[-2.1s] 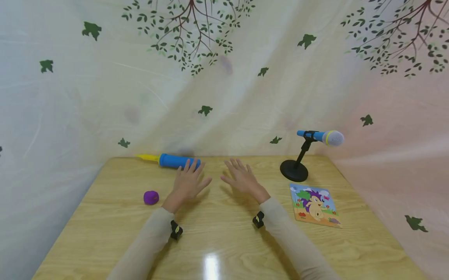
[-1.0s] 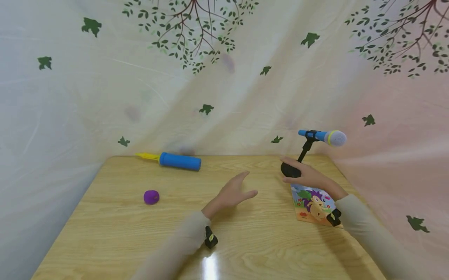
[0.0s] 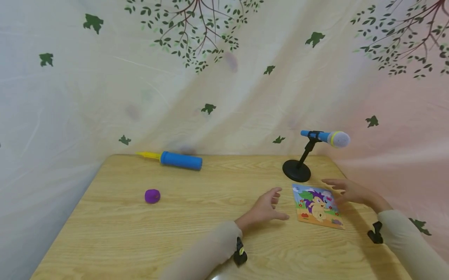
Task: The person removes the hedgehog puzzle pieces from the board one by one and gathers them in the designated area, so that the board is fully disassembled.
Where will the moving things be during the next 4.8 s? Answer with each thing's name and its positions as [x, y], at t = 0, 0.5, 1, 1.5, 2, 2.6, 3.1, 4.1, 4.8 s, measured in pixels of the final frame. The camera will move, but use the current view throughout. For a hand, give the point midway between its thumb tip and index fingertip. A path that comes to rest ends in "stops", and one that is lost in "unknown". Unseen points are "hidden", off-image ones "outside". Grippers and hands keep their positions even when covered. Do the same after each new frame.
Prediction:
hedgehog puzzle board: [317, 206] [317, 206] [315, 207] [308, 207] [298, 202] [279, 199] [260, 197] [227, 193] [214, 192]
blue puzzle piece with pink and purple markings: [325, 195] [325, 195] [323, 195] [316, 194] [306, 191] [288, 188] [270, 185] [237, 182] [223, 180]
green and purple puzzle piece: [313, 194] [313, 194] [311, 194] [305, 194] [295, 191] [277, 187] [259, 185] [225, 182] [211, 181]
left hand: [286, 202] [293, 207] [295, 209] [295, 211] [284, 207] [264, 204] [245, 201] [211, 198] [196, 196]
right hand: [327, 192] [329, 196] [325, 196] [319, 197] [310, 196] [292, 193] [275, 192] [243, 188] [230, 185]

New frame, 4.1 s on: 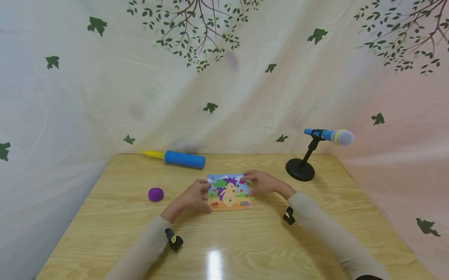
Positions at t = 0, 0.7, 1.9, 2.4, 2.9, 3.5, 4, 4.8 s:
hedgehog puzzle board: [229, 192] [216, 190] stops
blue puzzle piece with pink and purple markings: [239, 180] [226, 179] stops
green and purple puzzle piece: [227, 181] [214, 179] stops
left hand: [213, 196] [198, 194] [201, 190] stops
right hand: [245, 187] [232, 184] [225, 179] stops

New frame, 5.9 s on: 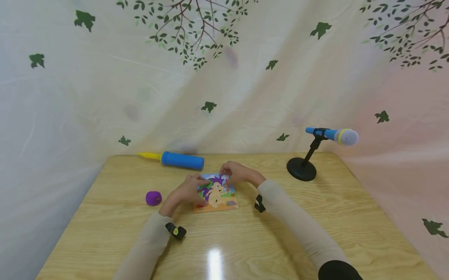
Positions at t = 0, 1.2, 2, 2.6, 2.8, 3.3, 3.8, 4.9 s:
blue puzzle piece with pink and purple markings: [225, 179] [225, 178] [226, 178] [252, 178] [264, 177] [278, 178] stops
right hand: [223, 181] [222, 181] [225, 179] [253, 176] [265, 176] [279, 178] [279, 177] [267, 172]

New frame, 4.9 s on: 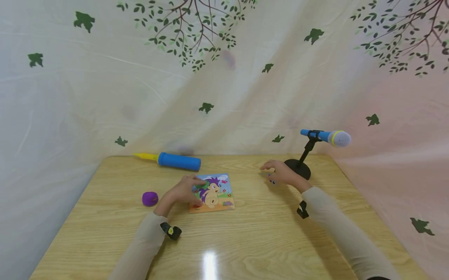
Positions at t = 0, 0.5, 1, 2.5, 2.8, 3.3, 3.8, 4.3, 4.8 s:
right hand: [263, 173] [231, 175] [213, 182] stops

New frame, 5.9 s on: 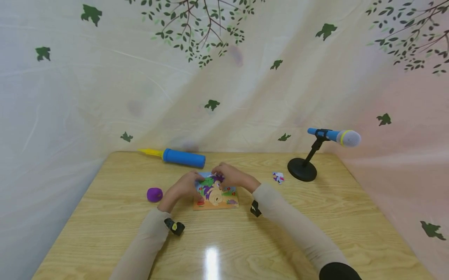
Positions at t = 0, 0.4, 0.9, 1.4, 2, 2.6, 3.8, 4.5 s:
green and purple puzzle piece: [215, 179] [215, 179] [214, 179] [215, 178] [216, 177] [219, 178] [260, 176] [264, 176]
right hand: [217, 181] [216, 181] [215, 181] [215, 180] [216, 179] [221, 178] [262, 176] [267, 177]

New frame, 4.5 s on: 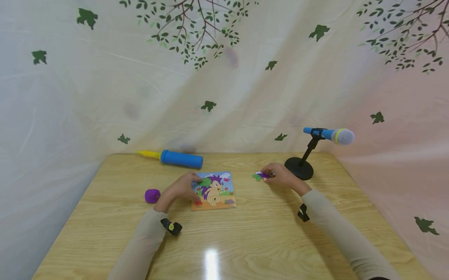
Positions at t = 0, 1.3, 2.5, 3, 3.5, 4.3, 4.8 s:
right hand: [264, 176] [259, 176] [206, 181] [203, 182] stops

